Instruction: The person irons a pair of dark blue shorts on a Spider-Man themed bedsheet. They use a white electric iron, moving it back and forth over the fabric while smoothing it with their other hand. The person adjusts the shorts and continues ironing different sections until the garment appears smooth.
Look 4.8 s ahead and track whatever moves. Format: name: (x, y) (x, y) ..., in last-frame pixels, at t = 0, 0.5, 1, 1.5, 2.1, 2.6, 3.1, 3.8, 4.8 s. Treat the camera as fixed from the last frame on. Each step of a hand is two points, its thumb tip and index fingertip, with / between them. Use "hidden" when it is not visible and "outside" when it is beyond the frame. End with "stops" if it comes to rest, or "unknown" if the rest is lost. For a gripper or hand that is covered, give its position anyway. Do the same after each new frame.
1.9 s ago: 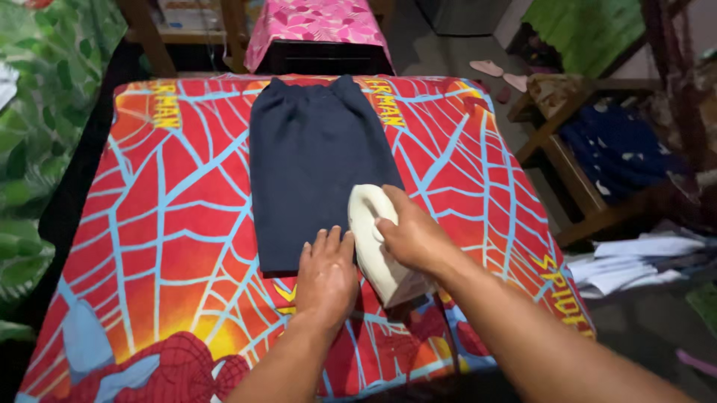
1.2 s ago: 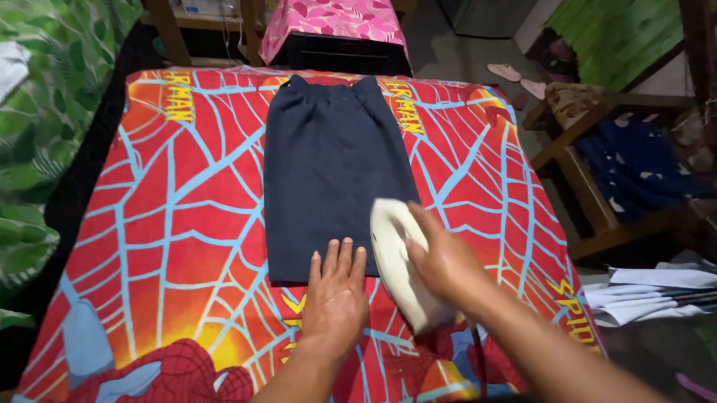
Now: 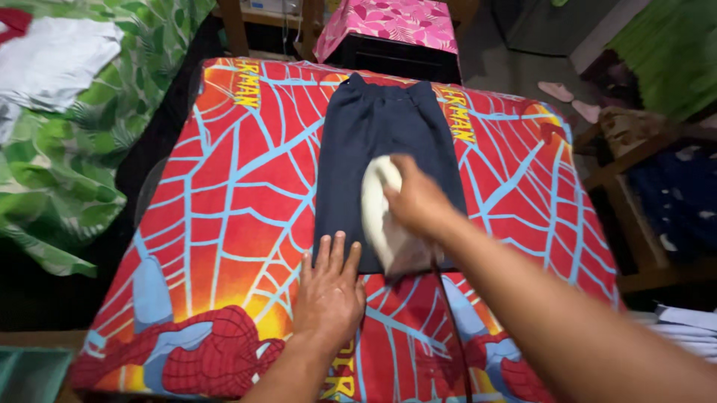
white electric iron: (393, 215) (389, 194) (382, 219) (384, 255) (369, 253) (348, 197) (334, 158) (327, 175) (355, 283)
left hand: (362, 280)/(355, 243) (357, 282)/(351, 242) (348, 286)/(338, 244) (347, 288)/(338, 246) (329, 283)/(326, 248) (318, 287)/(315, 248) (311, 286)/(308, 247) (308, 288)/(303, 247) (312, 289)/(296, 249)
right hand: (385, 188)/(395, 154) (382, 165)/(392, 137) (376, 190)/(383, 158) (381, 230)/(389, 194) (365, 234)/(370, 195) (345, 174)/(350, 143) (330, 132)/(340, 104) (320, 154)/(327, 126) (358, 273)/(359, 234)

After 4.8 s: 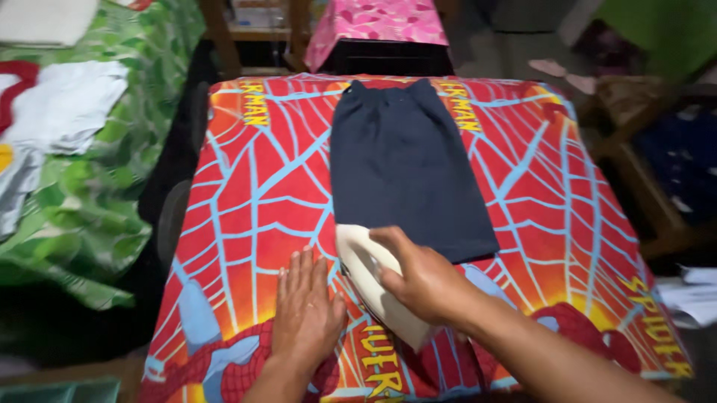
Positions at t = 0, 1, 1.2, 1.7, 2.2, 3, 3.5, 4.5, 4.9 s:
white electric iron: (381, 282) (439, 255) (434, 222) (451, 244) (504, 256) (562, 256) (571, 254) (485, 192) (494, 232)
left hand: (338, 293)/(317, 256) (407, 258)/(400, 219) (407, 265)/(399, 224) (409, 265)/(401, 223) (410, 267)/(401, 226) (565, 269)/(564, 242) (570, 270)/(563, 239) (445, 240)/(440, 205) (445, 240)/(440, 203)
right hand: (383, 272)/(378, 234) (441, 239)/(451, 207) (432, 202)/(442, 173) (453, 226)/(466, 194) (509, 235)/(524, 208) (574, 248)/(588, 217) (586, 247)/(597, 212) (485, 171)/(498, 145) (498, 212)/(511, 185)

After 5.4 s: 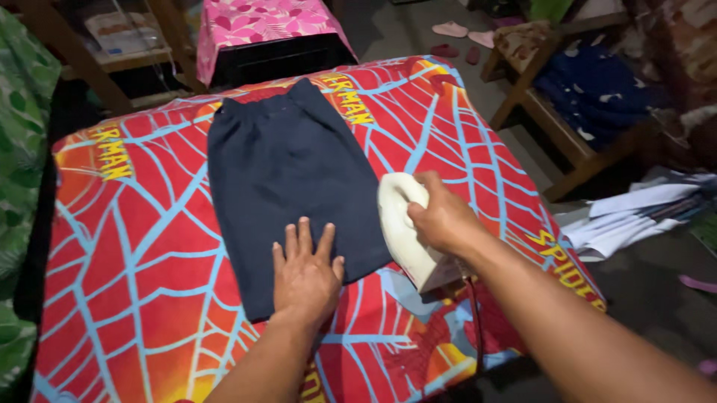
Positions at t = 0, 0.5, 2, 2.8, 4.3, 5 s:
white electric iron: (413, 231) (470, 230) (386, 242) (354, 251) (350, 143) (353, 146)
left hand: (340, 259)/(327, 223) (417, 254)/(417, 234) (311, 217)/(300, 221) (309, 215)/(302, 193) (347, 242)/(329, 200) (347, 241)/(329, 198)
right hand: (412, 206)/(421, 176) (472, 211)/(487, 185) (388, 234)/(392, 197) (353, 242)/(367, 200) (350, 121)/(352, 92) (354, 126)/(359, 99)

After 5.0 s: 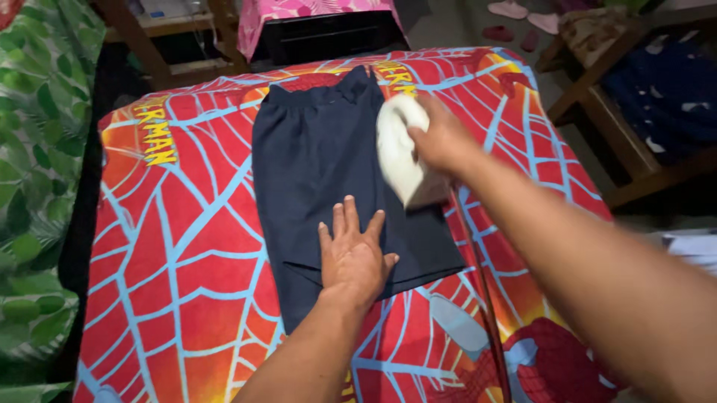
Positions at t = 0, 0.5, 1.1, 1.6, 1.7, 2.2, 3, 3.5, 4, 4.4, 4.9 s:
white electric iron: (408, 151) (433, 245) (408, 255) (408, 273) (413, 255) (425, 324) (349, 315) (357, 338) (409, 327) (423, 227) (408, 214)
left hand: (395, 260)/(379, 209) (365, 271)/(347, 246) (304, 217)/(279, 211) (308, 260)/(278, 249) (314, 264)/(282, 256) (280, 236)/(270, 230) (252, 288)/(242, 282) (251, 289)/(241, 284) (354, 307)/(350, 282) (368, 319)/(363, 279) (377, 301)/(378, 263)
right hand: (413, 130)/(421, 99) (437, 231)/(441, 190) (411, 244)/(423, 198) (417, 265)/(427, 219) (413, 238)/(425, 193) (438, 327)/(413, 270) (356, 311)/(321, 267) (363, 337)/(329, 289) (417, 324)/(420, 265) (421, 208)/(438, 169) (410, 198)/(425, 158)

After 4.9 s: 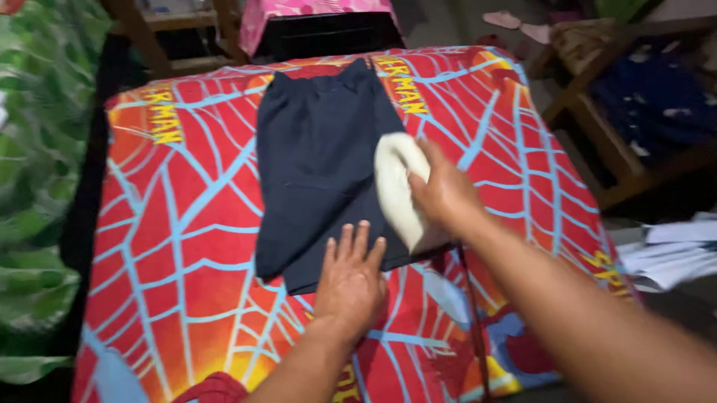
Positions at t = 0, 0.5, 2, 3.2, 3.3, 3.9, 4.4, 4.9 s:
white electric iron: (407, 193) (409, 199) (455, 234) (432, 284) (420, 308) (385, 280) (374, 252) (330, 262)
dark blue shorts: (330, 170) (330, 170) (345, 189) (345, 198) stops
left hand: (377, 273)/(378, 238) (376, 231)/(373, 208) (418, 241)/(397, 224) (326, 295)/(307, 269) (322, 299)/(306, 271) (322, 303)/(308, 272) (318, 301)/(304, 275) (295, 309)/(275, 288)
right hand: (409, 177)/(423, 140) (413, 183)/(426, 148) (457, 215)/(473, 178) (429, 263)/(438, 218) (426, 303)/(431, 252) (377, 264)/(379, 216) (363, 230)/(367, 186) (318, 243)/(322, 200)

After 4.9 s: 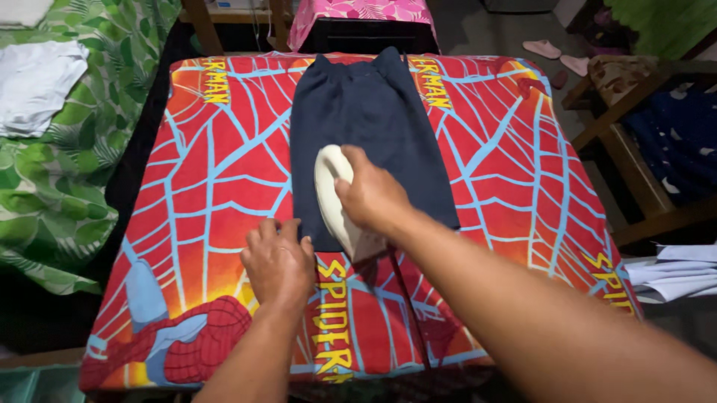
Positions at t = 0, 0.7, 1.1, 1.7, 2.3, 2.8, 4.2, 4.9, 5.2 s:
white electric iron: (346, 201) (386, 248) (458, 241) (398, 290) (334, 238) (310, 199) (309, 210) (279, 175) (278, 149)
left hand: (309, 242)/(295, 221) (325, 221)/(317, 220) (404, 200)/(396, 200) (386, 181)/(397, 178) (310, 223)/(295, 187) (296, 228)/(284, 194) (263, 215)/(273, 194) (293, 108)/(301, 79) (306, 99)/(310, 95)
right hand: (338, 181)/(347, 148) (392, 242)/(402, 203) (464, 237)/(482, 198) (402, 293)/(404, 242) (340, 232)/(354, 192) (317, 189)/(331, 153) (309, 191)/(328, 161) (284, 172)/(308, 140) (279, 144)/(301, 113)

